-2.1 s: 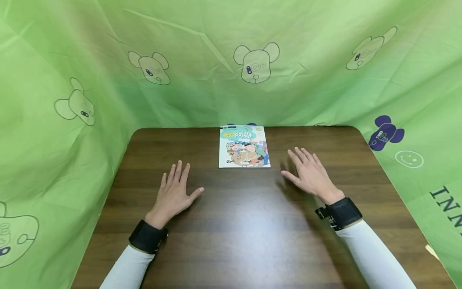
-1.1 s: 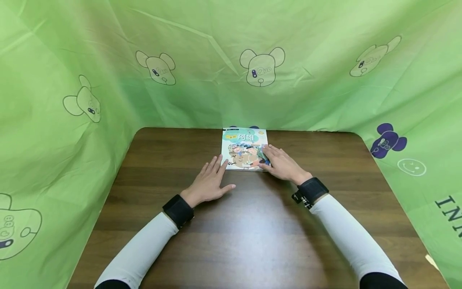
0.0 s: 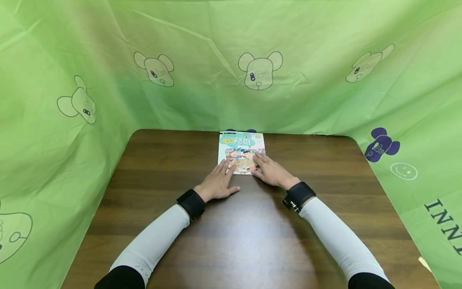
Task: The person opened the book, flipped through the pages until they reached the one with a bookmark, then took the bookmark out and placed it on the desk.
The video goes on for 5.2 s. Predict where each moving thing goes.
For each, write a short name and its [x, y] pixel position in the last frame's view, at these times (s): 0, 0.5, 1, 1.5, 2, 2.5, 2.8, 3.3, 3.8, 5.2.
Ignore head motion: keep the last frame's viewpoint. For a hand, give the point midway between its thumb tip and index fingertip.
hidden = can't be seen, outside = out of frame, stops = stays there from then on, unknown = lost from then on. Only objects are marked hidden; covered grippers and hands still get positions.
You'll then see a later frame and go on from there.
illustrated children's book: [242, 153] [240, 158] [239, 165] [237, 173] [237, 177] stops
right hand: [258, 164] [257, 170] [255, 179] [254, 188] [254, 193] [256, 198] [259, 197] [259, 197] [258, 193] [269, 187]

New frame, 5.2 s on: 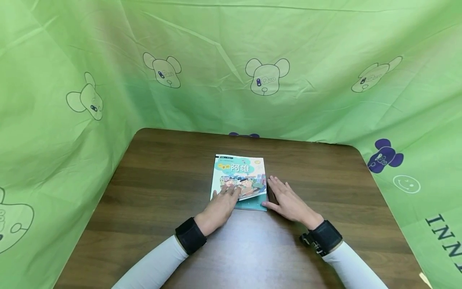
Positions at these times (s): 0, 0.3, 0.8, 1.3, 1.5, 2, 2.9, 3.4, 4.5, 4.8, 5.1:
illustrated children's book: [239, 181] [239, 182] [239, 180] [235, 180] [234, 179] [216, 179] stops
left hand: [239, 196] [240, 193] [238, 187] [223, 183] [220, 183] [211, 186] [213, 197] unknown

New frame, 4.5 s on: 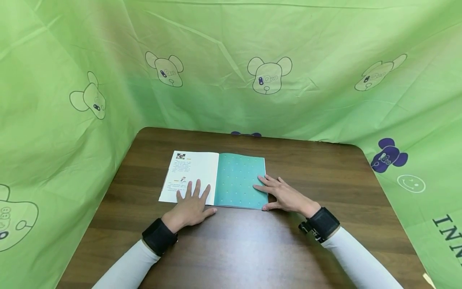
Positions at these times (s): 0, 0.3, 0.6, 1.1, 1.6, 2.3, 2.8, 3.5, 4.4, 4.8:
left hand: [217, 199] [217, 199] [217, 198] [221, 199] [223, 198] [219, 195] [211, 184] [207, 173] [216, 184] [215, 189]
right hand: [264, 199] [264, 198] [262, 193] [265, 181] [266, 178] [261, 189] [260, 192] unknown

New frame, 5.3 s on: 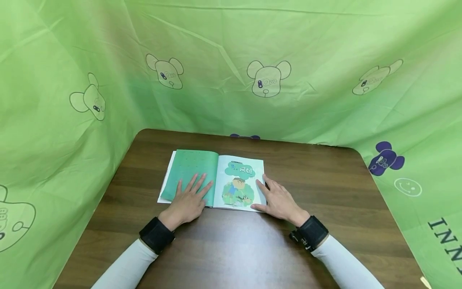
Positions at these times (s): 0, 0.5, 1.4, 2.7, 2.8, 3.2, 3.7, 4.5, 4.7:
right hand: [260, 194] [260, 194] [263, 199] [262, 182] [262, 182] [261, 182] [263, 182] [261, 190] [261, 190]

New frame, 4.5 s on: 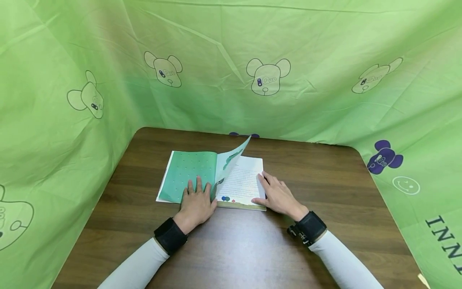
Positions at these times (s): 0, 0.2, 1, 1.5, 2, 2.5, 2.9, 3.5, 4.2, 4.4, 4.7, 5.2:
left hand: [216, 192] [214, 192] [185, 177] [188, 173] [204, 181] [210, 190] [209, 192] [212, 194] [215, 195] unknown
right hand: [260, 188] [260, 188] [261, 189] [261, 190] [261, 190] [261, 190] [260, 190] [261, 197] [262, 198] [262, 197] [261, 194] [260, 189]

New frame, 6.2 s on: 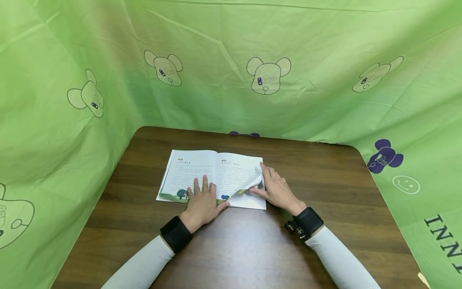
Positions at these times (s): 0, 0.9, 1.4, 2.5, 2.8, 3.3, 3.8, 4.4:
left hand: [224, 195] [219, 193] [215, 190] [204, 178] [209, 181] [212, 190] [217, 191] [217, 192]
right hand: [261, 178] [262, 182] [260, 187] [260, 188] [260, 189] stops

